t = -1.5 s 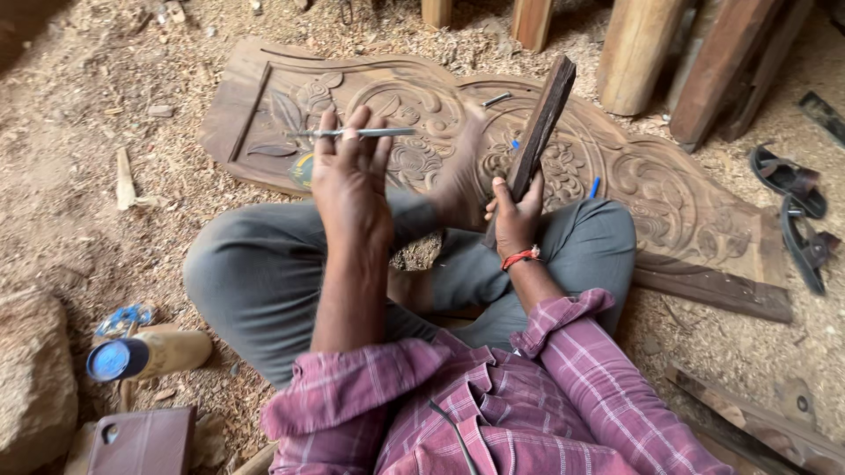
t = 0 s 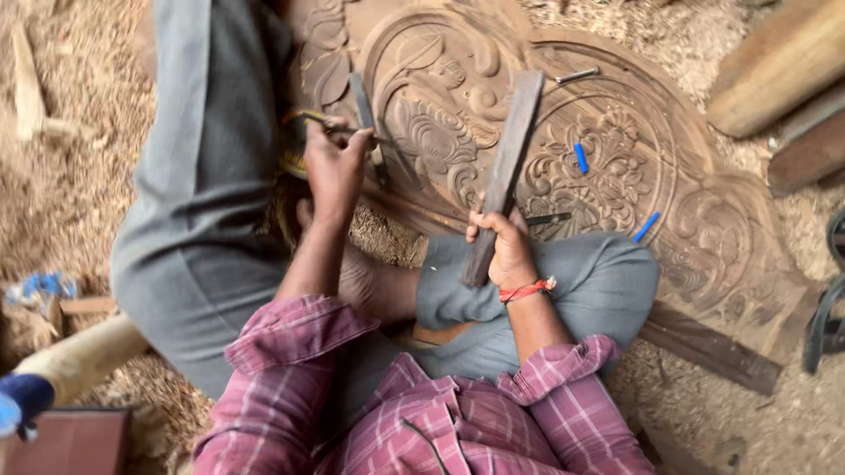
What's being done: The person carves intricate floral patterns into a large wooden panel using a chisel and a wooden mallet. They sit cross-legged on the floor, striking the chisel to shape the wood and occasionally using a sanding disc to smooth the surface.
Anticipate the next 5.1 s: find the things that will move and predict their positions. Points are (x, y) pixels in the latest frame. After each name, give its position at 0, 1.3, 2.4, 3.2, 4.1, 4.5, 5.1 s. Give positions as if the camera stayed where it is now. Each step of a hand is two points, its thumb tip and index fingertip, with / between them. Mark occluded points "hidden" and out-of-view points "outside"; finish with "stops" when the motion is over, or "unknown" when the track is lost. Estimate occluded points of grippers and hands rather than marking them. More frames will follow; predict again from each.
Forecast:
dark wooden mallet stick: (506, 174) (428, 224) (451, 204) (455, 197) (444, 208) (443, 207) (445, 199)
thin steel carving chisel: (346, 129) (400, 158) (394, 157) (393, 155) stops
left hand: (364, 132)/(344, 125) (390, 173)/(408, 149) (390, 179)/(399, 160) (381, 182)/(399, 166) (373, 177)/(392, 163) (375, 175)/(396, 163) (364, 179)/(381, 170)
right hand: (481, 215)/(481, 200) (456, 208)/(439, 194) (470, 197)/(462, 181) (473, 186)/(468, 177) (456, 183)/(461, 187) (456, 185)/(461, 188) (459, 177)/(462, 182)

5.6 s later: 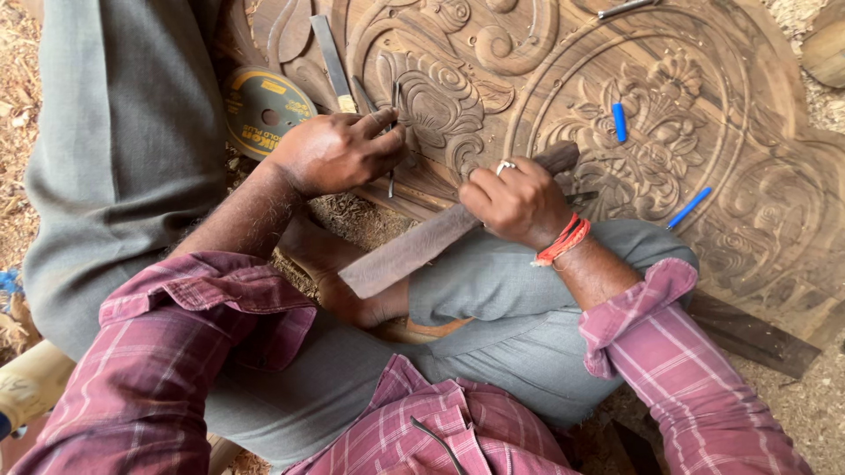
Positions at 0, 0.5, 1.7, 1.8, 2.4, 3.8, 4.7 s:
dark wooden mallet stick: (458, 222) (460, 209) (459, 204) (464, 194) (463, 195) (464, 193) (504, 185)
thin steel carving chisel: (393, 139) (390, 136) (395, 132) (395, 133) (391, 132) (391, 134) (424, 136)
left hand: (372, 164)/(406, 151) (373, 162)/(404, 146) (375, 156)/(407, 143) (376, 155)/(407, 143) (374, 161)/(402, 141) (377, 152)/(404, 137) (417, 154)/(436, 135)
right hand: (478, 189)/(486, 197) (485, 187)/(486, 189) (488, 188)/(486, 183) (493, 184)/(490, 177) (491, 180)/(487, 178) (492, 174)/(488, 173) (517, 178)/(515, 163)

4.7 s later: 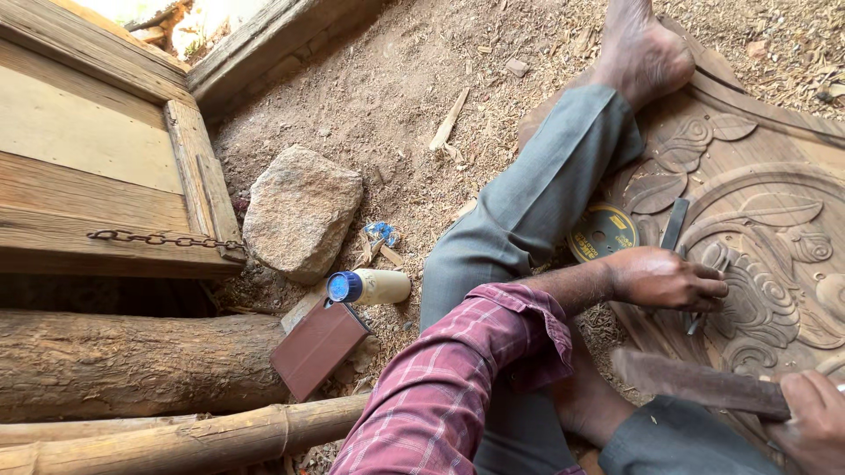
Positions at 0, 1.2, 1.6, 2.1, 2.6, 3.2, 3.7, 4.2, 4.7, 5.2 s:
dark wooden mallet stick: (739, 392) hidden hidden hidden (739, 354) (737, 352) (741, 385) (742, 394) (741, 401) (747, 391)
thin steel carving chisel: (709, 294) (703, 275) (696, 270) (699, 277) (702, 279) (702, 278) (708, 286) (716, 296) (713, 291) (716, 289)
left hand: (690, 301)/(721, 302) (687, 281)/(711, 280) (681, 279)/(697, 277) (681, 283)/(705, 282) (683, 284)/(709, 284) (682, 282)/(711, 284) (664, 293)/(690, 296) (693, 298)/(716, 307) (686, 297)/(711, 303) (689, 293)/(720, 300)

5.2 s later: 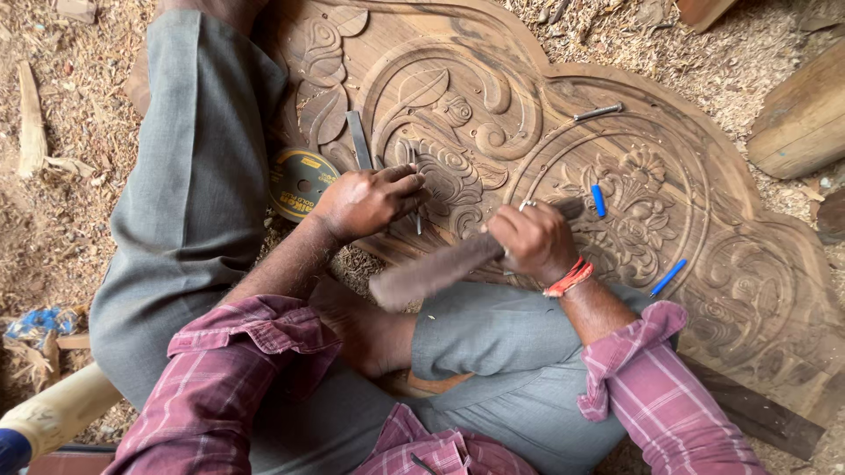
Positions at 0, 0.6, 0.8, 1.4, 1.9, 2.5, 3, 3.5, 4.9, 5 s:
dark wooden mallet stick: (477, 251) (478, 255) (484, 238) (481, 242) (485, 230) (481, 236) (477, 213) (474, 223) (555, 144) (548, 148)
thin steel carving chisel: (416, 190) (419, 189) (420, 188) (420, 188) (425, 186) (424, 185) (424, 172) (422, 180) (430, 280) (440, 273)
left hand: (402, 206)/(425, 196) (405, 204)/(428, 193) (406, 204)/(430, 191) (411, 204)/(430, 191) (414, 198)/(435, 183) (409, 195)/(439, 178) (410, 191)/(431, 169) (414, 190)/(430, 164) (425, 275)/(429, 254) (435, 266)/(440, 248)
right hand: (499, 226)/(502, 224) (499, 226)/(501, 223) (505, 224)/(505, 220) (506, 220)/(504, 214) (509, 221)/(510, 215) (505, 222)/(509, 218) (489, 224)/(508, 211) (487, 228)/(504, 212) (548, 178)/(572, 169) (548, 183)/(572, 172)

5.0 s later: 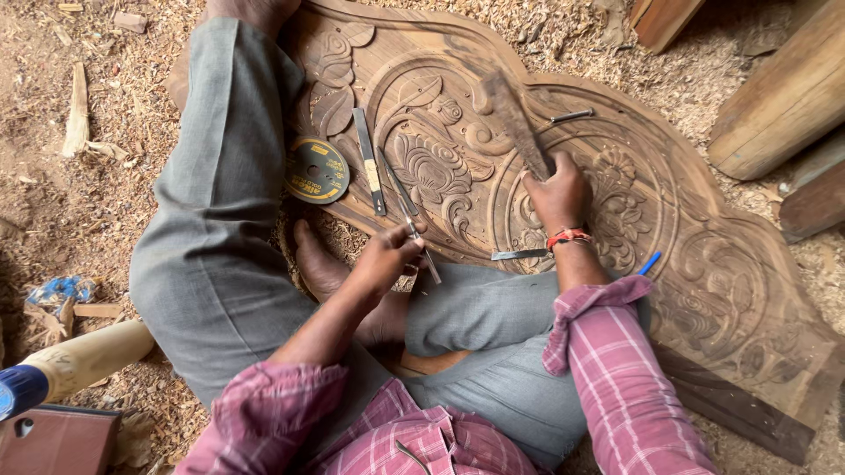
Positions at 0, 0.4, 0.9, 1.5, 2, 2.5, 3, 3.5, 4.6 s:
dark wooden mallet stick: (526, 142) (523, 154) (525, 151) (525, 149) (523, 150) (531, 151) (535, 104) (536, 85) (514, 88)
thin steel carving chisel: (424, 251) (431, 250) (431, 247) (431, 247) (418, 230) (411, 215) (426, 206) (365, 118) (375, 91)
dark narrow metal chisel: (399, 183) (399, 183) (399, 183) (399, 183) (399, 183) (397, 182) (397, 164) (387, 191) (387, 191)
left hand: (419, 243)/(425, 229) (433, 249)/(434, 236) (433, 250)/(433, 237) (434, 251)/(434, 239) (423, 234)/(416, 229) (403, 221)/(401, 213) (416, 214)/(409, 208) (375, 127)/(374, 120) (365, 81)/(354, 77)
right hand: (525, 174)/(547, 165) (523, 181)/(546, 161) (522, 181)/(546, 163) (522, 181)/(546, 164) (519, 181)/(545, 165) (525, 180)/(550, 166) (536, 144)/(559, 120) (532, 125)/(561, 95) (490, 115)/(529, 66)

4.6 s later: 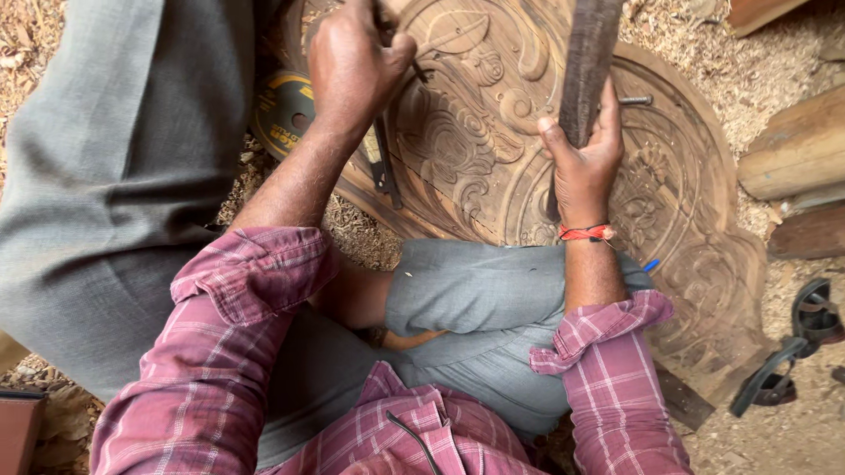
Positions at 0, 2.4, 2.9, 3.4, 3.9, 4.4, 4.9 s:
dark wooden mallet stick: (581, 92) hidden hidden (569, 26) (612, 137) (519, 156) (427, 265)
thin steel carving chisel: (404, 50) (412, 57) (409, 51) (430, 57) (325, 157) (387, 156) (441, 155)
left hand: (393, 33)/(378, 23) (394, 36)/(385, 31) (403, 30)/(397, 19) (423, 47)/(419, 40) (372, 151)/(354, 152) (427, 215)/(441, 199) (432, 206)/(446, 186)

